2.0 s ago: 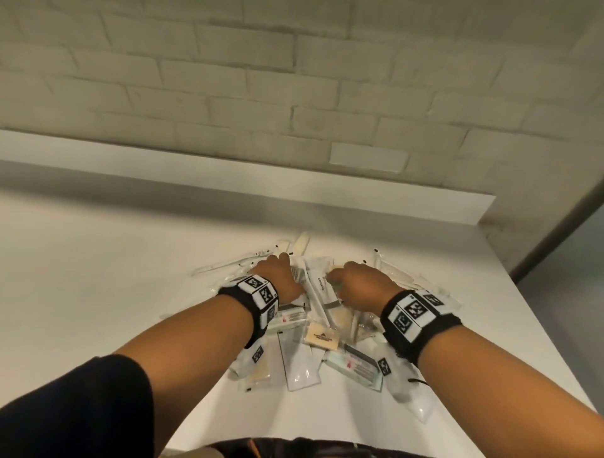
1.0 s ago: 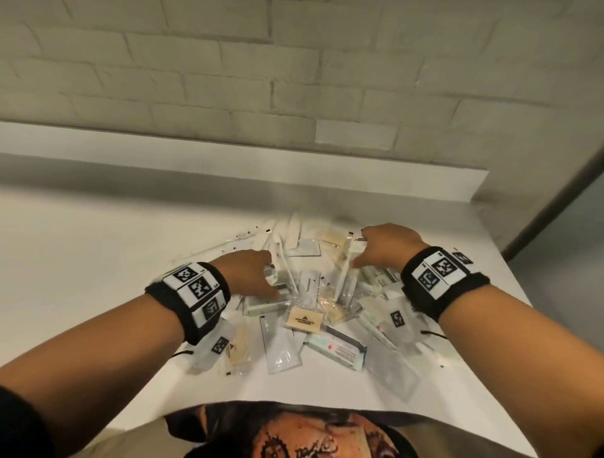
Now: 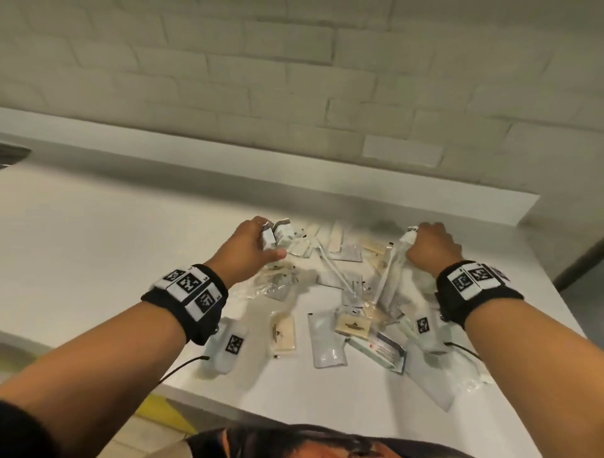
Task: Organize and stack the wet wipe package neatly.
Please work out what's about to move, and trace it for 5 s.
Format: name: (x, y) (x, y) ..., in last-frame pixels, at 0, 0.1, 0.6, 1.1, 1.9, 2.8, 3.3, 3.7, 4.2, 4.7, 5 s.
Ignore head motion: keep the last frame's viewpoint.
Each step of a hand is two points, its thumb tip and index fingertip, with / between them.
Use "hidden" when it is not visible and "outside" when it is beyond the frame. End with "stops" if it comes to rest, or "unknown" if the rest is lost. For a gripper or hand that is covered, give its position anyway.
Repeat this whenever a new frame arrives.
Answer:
teal wet wipe pack: (269, 237) (246, 225) (193, 232) (210, 252) (201, 260) (189, 258) (199, 260) (213, 257) stops
teal wet wipe pack: (284, 233) (261, 222) (199, 249) (217, 266) (219, 239) (242, 237) (238, 242) (228, 241) (225, 245) stops
teal wet wipe pack: (407, 240) (386, 223) (223, 235) (260, 234) hidden hidden (249, 217) (253, 218) (258, 220) (245, 230) (235, 234)
left hand: (285, 251)/(273, 233) (263, 241)/(253, 223) (191, 247)/(189, 228) (200, 266)/(207, 247) (190, 268)/(197, 252) (179, 252)/(202, 251) (188, 247)/(206, 241) (199, 262)/(203, 248) (205, 264)/(219, 243) (211, 255)/(222, 242) (210, 254)/(222, 242)
right hand: (410, 252)/(416, 237) (387, 238)/(393, 219) (223, 249)/(229, 232) (256, 239)/(265, 225) (231, 235)/(228, 234) (250, 230)/(242, 223) (235, 247)/(257, 241) (230, 247)/(233, 234) (266, 230)/(270, 219) (252, 221)/(254, 225) (236, 234)/(234, 228)

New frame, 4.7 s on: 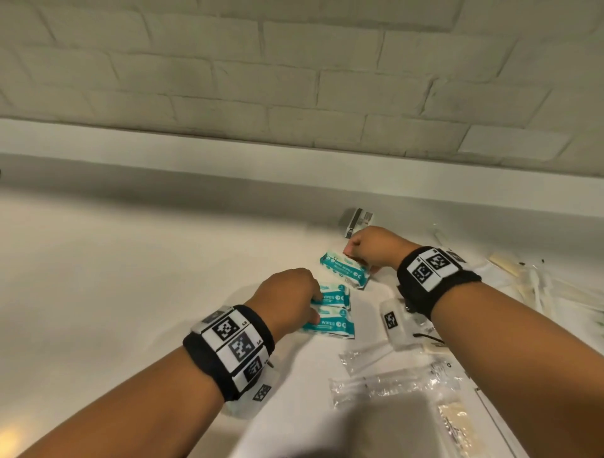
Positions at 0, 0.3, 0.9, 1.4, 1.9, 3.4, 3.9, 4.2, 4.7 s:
teal wet wipe pack: (330, 324) (331, 325) (335, 322) (339, 325) (339, 324) (328, 221) (319, 222) stops
teal wet wipe pack: (332, 297) (334, 299) (336, 297) (338, 297) (339, 298) (329, 211) (319, 204) stops
teal wet wipe pack: (344, 269) (335, 277) (336, 274) (333, 272) (335, 275) (326, 192) (320, 188) stops
teal wet wipe pack: (359, 222) (359, 222) (357, 251) (362, 253) (329, 255) (317, 188) stops
left hand: (321, 316)/(322, 292) (320, 316)/(324, 292) (324, 315)/(327, 279) (337, 329)/(336, 273) (326, 334)/(333, 273) (322, 231)/(327, 205) (312, 153)/(329, 186) (294, 159)/(315, 181) (294, 168)/(314, 183)
right hand: (349, 254)/(348, 258) (334, 275)/(323, 265) (355, 260)/(359, 250) (364, 264)/(357, 244) (344, 249)/(330, 247) (339, 192)/(329, 188) (343, 170)/(332, 180) (349, 173)/(345, 184) (326, 238)/(339, 196)

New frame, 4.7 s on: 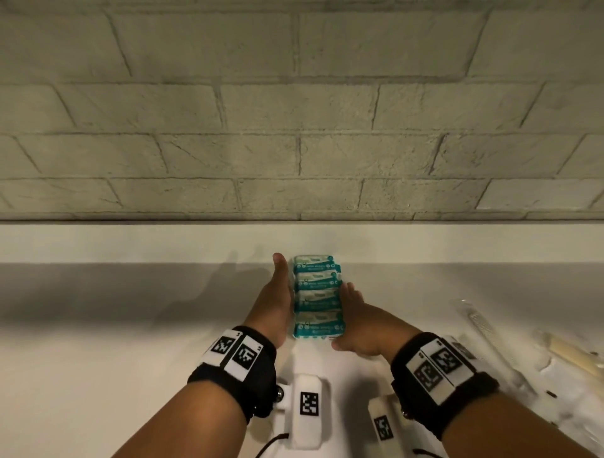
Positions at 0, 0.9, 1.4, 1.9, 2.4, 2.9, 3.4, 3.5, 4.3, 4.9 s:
teal wet wipe pack: (317, 301) (316, 301) (336, 305) (319, 301) stops
left hand: (280, 257)/(309, 276) (287, 247)/(325, 275) (338, 303)/(342, 295) outside outside outside outside outside outside outside
right hand: (334, 347)/(341, 280) (326, 318)/(337, 263) (388, 375)/(378, 325) outside outside outside outside outside outside (358, 455)/(372, 457)

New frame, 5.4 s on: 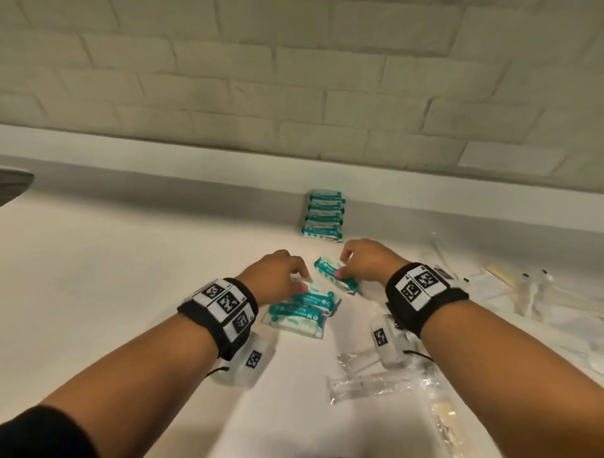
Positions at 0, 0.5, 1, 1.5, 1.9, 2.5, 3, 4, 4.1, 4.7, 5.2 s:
teal wet wipe pack: (336, 275) (317, 251) (316, 239) (317, 241) (318, 241) (321, 242) (319, 241) (317, 239) (316, 239) (320, 239) (334, 245)
teal wet wipe pack: (316, 299) (313, 299) (313, 299) (317, 287) (312, 273) (317, 260) (315, 259) (314, 255) (315, 255) (316, 255) (329, 260)
teal wet wipe pack: (295, 319) (295, 319) (295, 319) (295, 319) (295, 319) (286, 316) (317, 297) (310, 272) (310, 273) (313, 274) (322, 276)
left hand: (308, 286)/(307, 277) (303, 258)/(296, 239) (305, 245)/(305, 225) (303, 246)/(309, 233) (303, 244)/(310, 237) (306, 259)/(307, 230) (307, 257)/(308, 233) (307, 248)/(299, 237) (310, 260)/(310, 231) (325, 218)/(302, 209) (318, 287)/(335, 229)
right hand: (337, 275)/(343, 263) (328, 257)/(335, 244) (318, 257)/(329, 250) (323, 267)/(329, 260) (327, 277)/(323, 262) (291, 336)/(292, 302) (297, 285)/(323, 269) (313, 288)/(326, 247) (317, 295)/(330, 234) (331, 237)/(329, 222) (338, 205)/(328, 216)

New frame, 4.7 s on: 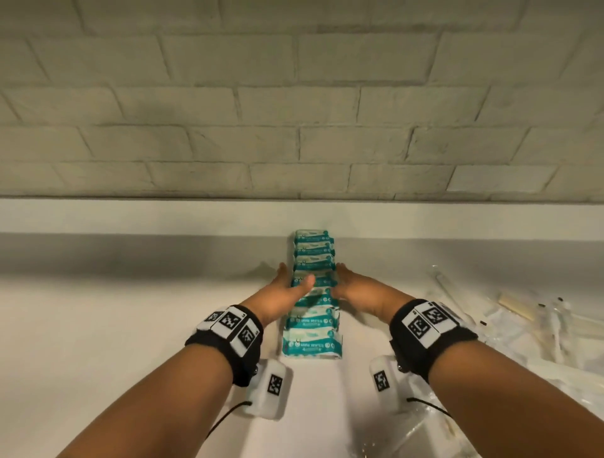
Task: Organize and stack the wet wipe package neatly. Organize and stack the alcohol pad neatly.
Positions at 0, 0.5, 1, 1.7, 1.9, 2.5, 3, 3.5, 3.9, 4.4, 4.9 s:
teal wet wipe pack: (314, 297) (331, 299) (315, 298) (315, 298) (315, 298) (332, 300) (315, 298) stops
teal wet wipe pack: (312, 318) (328, 319) (315, 320) (315, 320) (315, 320) (329, 321) (313, 318) stops
bunch of white alcohol pads: hidden hidden hidden hidden hidden hidden hidden hidden hidden (468, 360) outside
white alcohol pad sachets: hidden hidden hidden hidden hidden hidden hidden hidden hidden (443, 378) outside
left hand: (319, 276)/(289, 261) (320, 359)/(330, 280) (330, 277)/(313, 240) (295, 220)/(299, 240) (322, 232)/(307, 231) (319, 357)/(330, 283) (296, 300)/(290, 258) (466, 434)/(451, 388) (425, 395)/(418, 375) (444, 399)/(423, 365) outside
right hand: (328, 296)/(322, 275) (329, 250)/(318, 263) (326, 226)/(324, 232) (331, 227)/(316, 242) (327, 233)/(327, 234) (321, 255)/(315, 243) (371, 262)/(358, 251) outside/(508, 395) (501, 383)/(487, 387) (482, 372)/(472, 337) outside

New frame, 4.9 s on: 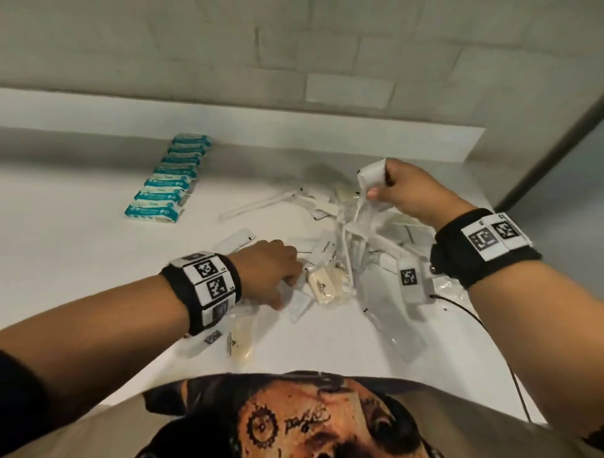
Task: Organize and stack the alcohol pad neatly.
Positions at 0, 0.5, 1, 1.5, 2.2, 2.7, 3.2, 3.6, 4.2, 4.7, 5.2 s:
bunch of white alcohol pads: (372, 177) (378, 305) (413, 255) (420, 206) (438, 211) (426, 171) (354, 139) (307, 136) (303, 152) (314, 161) (334, 141)
white alcohol pad sachets: (288, 291) (302, 227) (339, 233) (392, 209) (392, 186) (393, 161) (298, 149) (257, 129) (257, 123) (243, 126) (226, 104)
left hand: (284, 305)/(288, 288) (308, 236)/(287, 224) (340, 244)/(330, 230) (385, 217)/(383, 217) (404, 262)/(390, 243) (429, 162)/(441, 176) (321, 137)/(344, 143) (295, 154)/(304, 140) (289, 148)/(294, 136) (275, 126)/(283, 132) (257, 118)/(250, 98)
right hand: (367, 192)/(365, 175) (383, 337)/(387, 301) (420, 283)/(409, 260) (411, 220)/(417, 207) (439, 225)/(432, 207) (418, 175)/(429, 178) (362, 144)/(349, 131) (335, 97)/(331, 72) (293, 184)/(304, 156) (317, 155)/(299, 142) (323, 134)/(321, 132)

